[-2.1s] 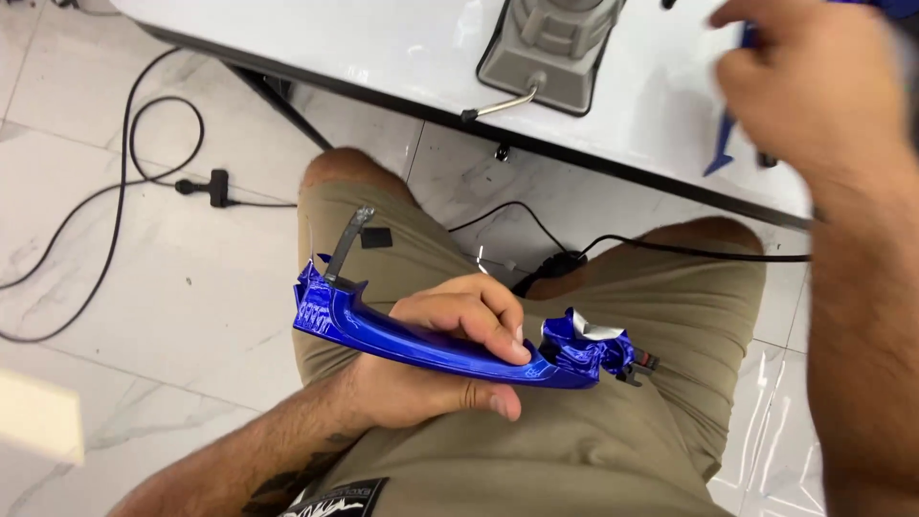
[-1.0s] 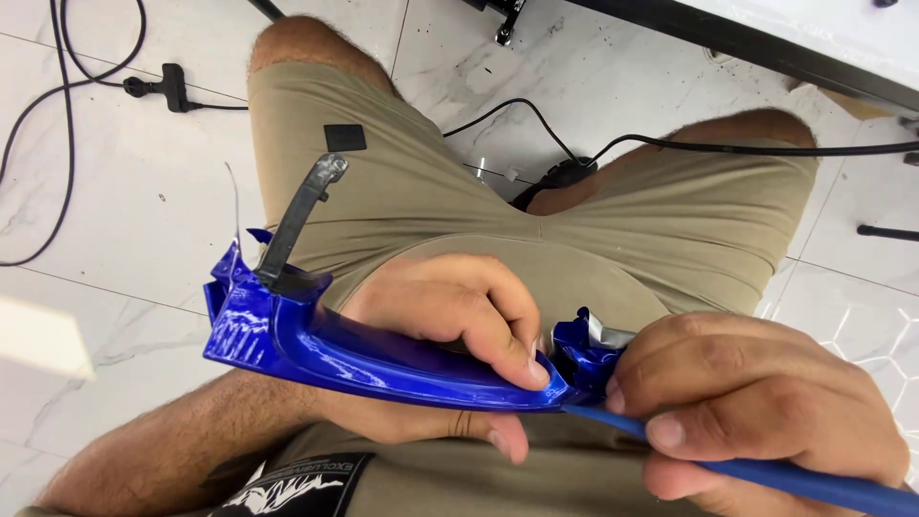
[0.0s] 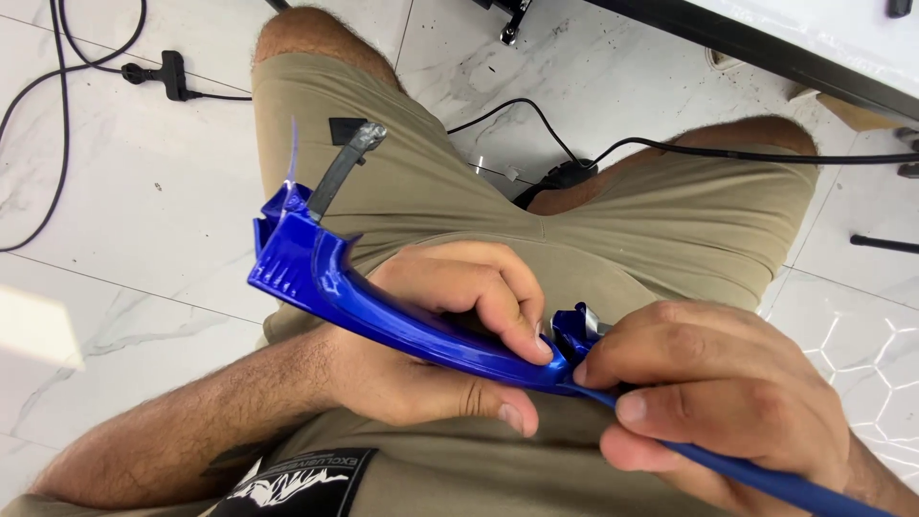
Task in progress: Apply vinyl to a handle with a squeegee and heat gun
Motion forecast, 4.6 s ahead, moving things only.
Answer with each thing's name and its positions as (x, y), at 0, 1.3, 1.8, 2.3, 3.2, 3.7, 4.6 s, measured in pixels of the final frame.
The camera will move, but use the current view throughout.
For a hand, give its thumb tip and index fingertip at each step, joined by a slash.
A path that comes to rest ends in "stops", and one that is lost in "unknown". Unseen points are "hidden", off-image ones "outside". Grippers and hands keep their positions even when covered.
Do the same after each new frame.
blue plastic squeegee stick: (747, 472) (688, 483) (666, 483) (652, 482) (728, 480) (707, 489) (625, 483)
left hand: (530, 430)/(535, 360) (525, 426)/(534, 352) (524, 426)/(530, 355) (530, 427)/(528, 359) (510, 426)/(517, 360) stops
right hand: (620, 452)/(644, 413) (598, 461)/(620, 417) (582, 461)/(587, 409) (564, 451)/(575, 399) (598, 436)/(637, 431) (585, 444)/(619, 447) (546, 433)/(575, 436)

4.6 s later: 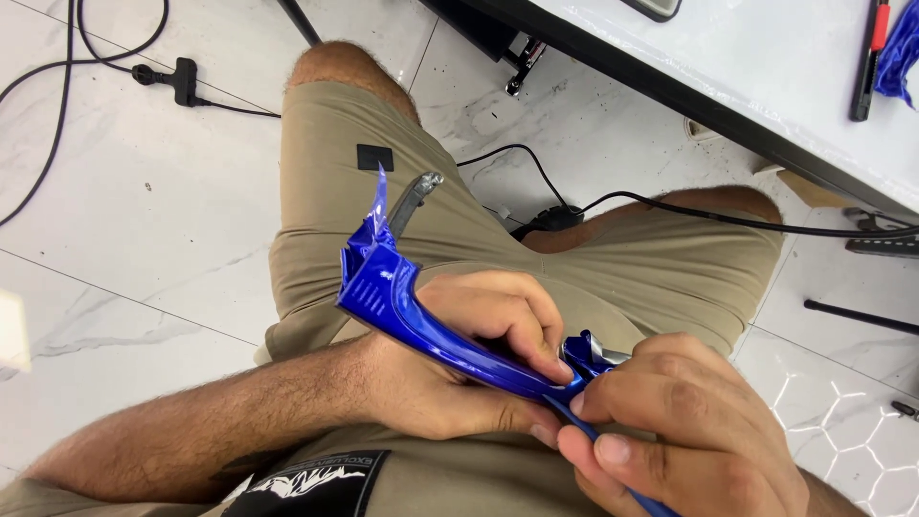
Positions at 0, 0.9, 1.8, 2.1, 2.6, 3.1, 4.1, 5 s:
blue vinyl-wrapped car door handle: (459, 355) (478, 334) (468, 331) (465, 335) (466, 338) (469, 339) stops
blue plastic squeegee stick: (643, 497) (809, 500) (765, 470) (730, 488) (740, 491) (774, 473) (787, 494) (736, 498)
left hand: (556, 437)/(558, 379) (530, 423)/(547, 365) (533, 430)/(544, 370) (529, 432)/(541, 371) (530, 440)/(541, 380) (533, 437)/(541, 379) (540, 435)/(547, 374) (542, 431)/(550, 375)
right hand: (572, 448)/(612, 446) outside (637, 468)/(631, 409) (616, 464)/(617, 411) (611, 464)/(609, 416) (628, 453)/(609, 408) (636, 476)/(628, 421) (603, 448)/(609, 414)

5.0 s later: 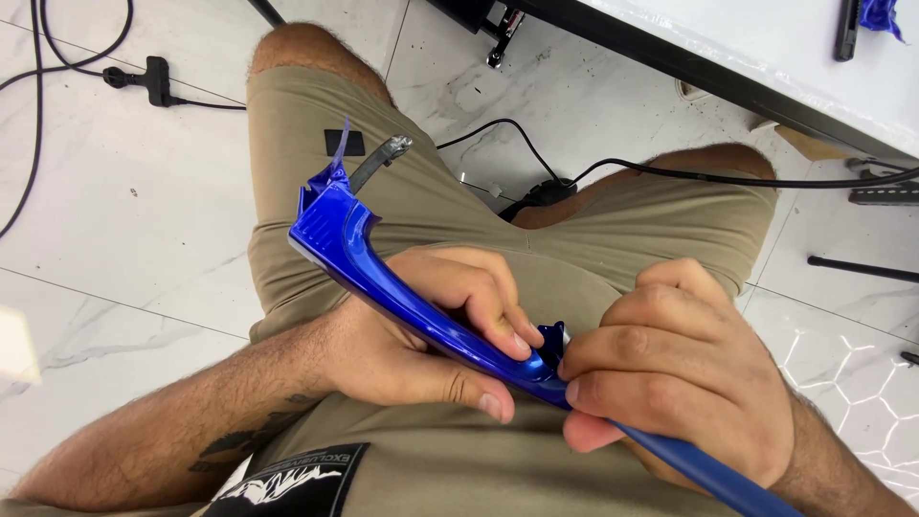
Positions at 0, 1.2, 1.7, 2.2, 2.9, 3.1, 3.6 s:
blue plastic squeegee stick: (704, 471) (813, 411) (767, 455) (688, 491) (703, 481) (722, 469) (693, 492)
right hand: (568, 428)/(575, 392) (664, 437)/(630, 402) (580, 464)/(597, 403) (553, 467)/(576, 411) (544, 429)/(563, 397) (557, 431)/(570, 396) (567, 436)/(584, 408)

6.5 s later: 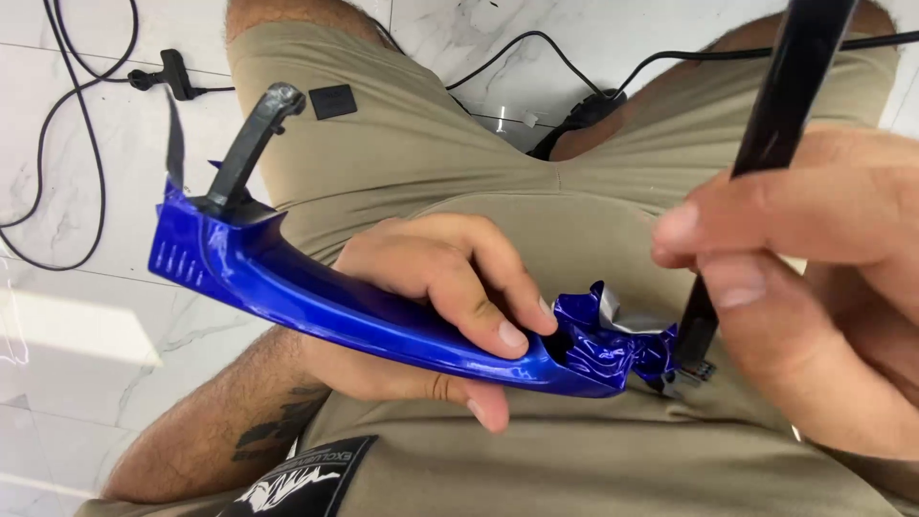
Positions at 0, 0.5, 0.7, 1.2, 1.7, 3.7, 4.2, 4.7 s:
blue vinyl-wrapped car door handle: (395, 333) (387, 344) (383, 346) (377, 311) (361, 304) (183, 213) (195, 213) (209, 222)
left hand: (496, 426)/(506, 346) (501, 423)/(503, 365) (495, 420)/(499, 370) (477, 415)/(483, 353) (448, 338)/(483, 319) (353, 209)/(238, 141) (360, 212)/(252, 145) (381, 227)/(277, 161)

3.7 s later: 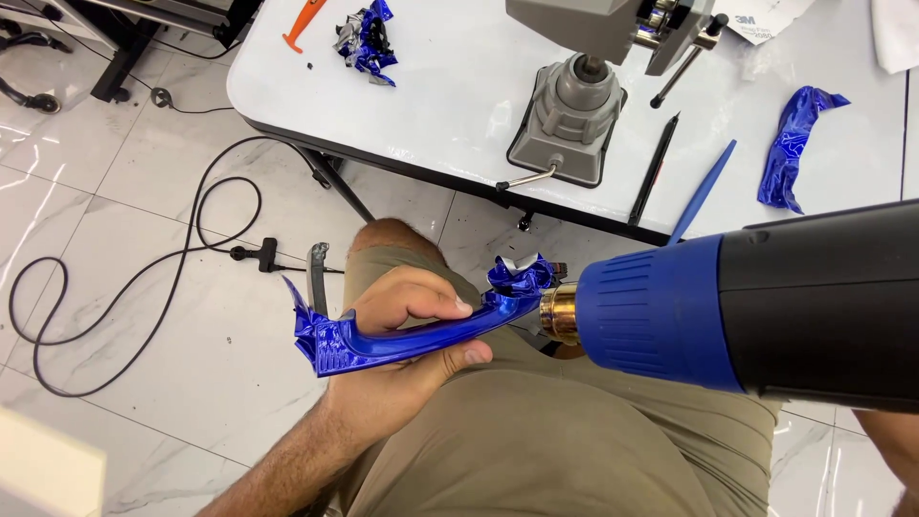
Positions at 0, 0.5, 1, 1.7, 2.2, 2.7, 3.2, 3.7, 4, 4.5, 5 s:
blue vinyl-wrapped car door handle: (424, 337) (427, 339) (433, 343) (469, 382) (484, 376) (482, 390) (480, 402) (480, 399) (505, 389) (503, 390) (507, 399)
blue plastic squeegee stick: (702, 192) (702, 192) (702, 192) (702, 192) (702, 192) (702, 192) (702, 192) (702, 192) (702, 192) (688, 203) (830, 375)
black and blue heat gun: hidden hidden (796, 284) outside (822, 221) (822, 221) (822, 221) (822, 221) (822, 221) (822, 221) hidden
left hand: (491, 349)/(462, 313) (493, 350)/(464, 316) (500, 359)/(474, 323) (523, 402)/(503, 366) (523, 426)/(518, 372) (521, 440)/(522, 387) (522, 448)/(521, 398) (529, 447)/(525, 397) (526, 432)/(528, 387) (523, 432)/(524, 388) (527, 441)/(528, 396)

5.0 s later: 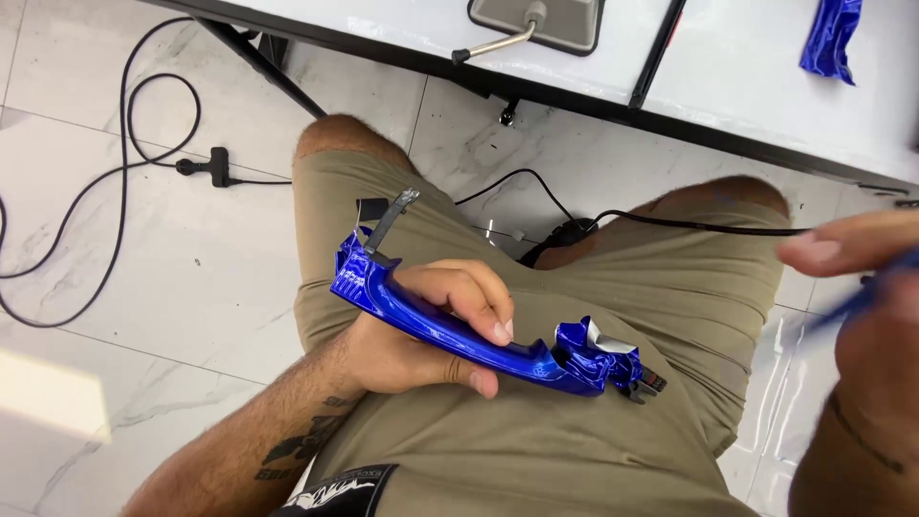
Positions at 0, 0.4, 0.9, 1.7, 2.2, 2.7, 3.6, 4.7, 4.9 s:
blue vinyl-wrapped car door handle: (471, 346) (468, 346) (465, 341) (460, 334) (426, 320) (447, 348) (476, 347) (460, 351) (459, 350)
blue plastic squeegee stick: (866, 297) (749, 398) (707, 401) (664, 415) (582, 391) (632, 420) (739, 430) (603, 415) (600, 415)
left hand: (495, 393)/(496, 342) (496, 397)/(499, 343) (494, 389)/(495, 340) (499, 385)/(493, 340) (499, 374)/(490, 338) (496, 399)/(488, 349) (503, 389)/(505, 348) (496, 400)/(501, 354) (498, 401)/(501, 355)
right hand: (883, 246)/(810, 250) (653, 441)/(630, 396) (596, 402)/(600, 378) (550, 386)/(565, 378) (457, 355)/(472, 352) (532, 398)/(531, 388) (629, 420)/(633, 400) (599, 459)/(618, 435) (597, 447)/(613, 428)

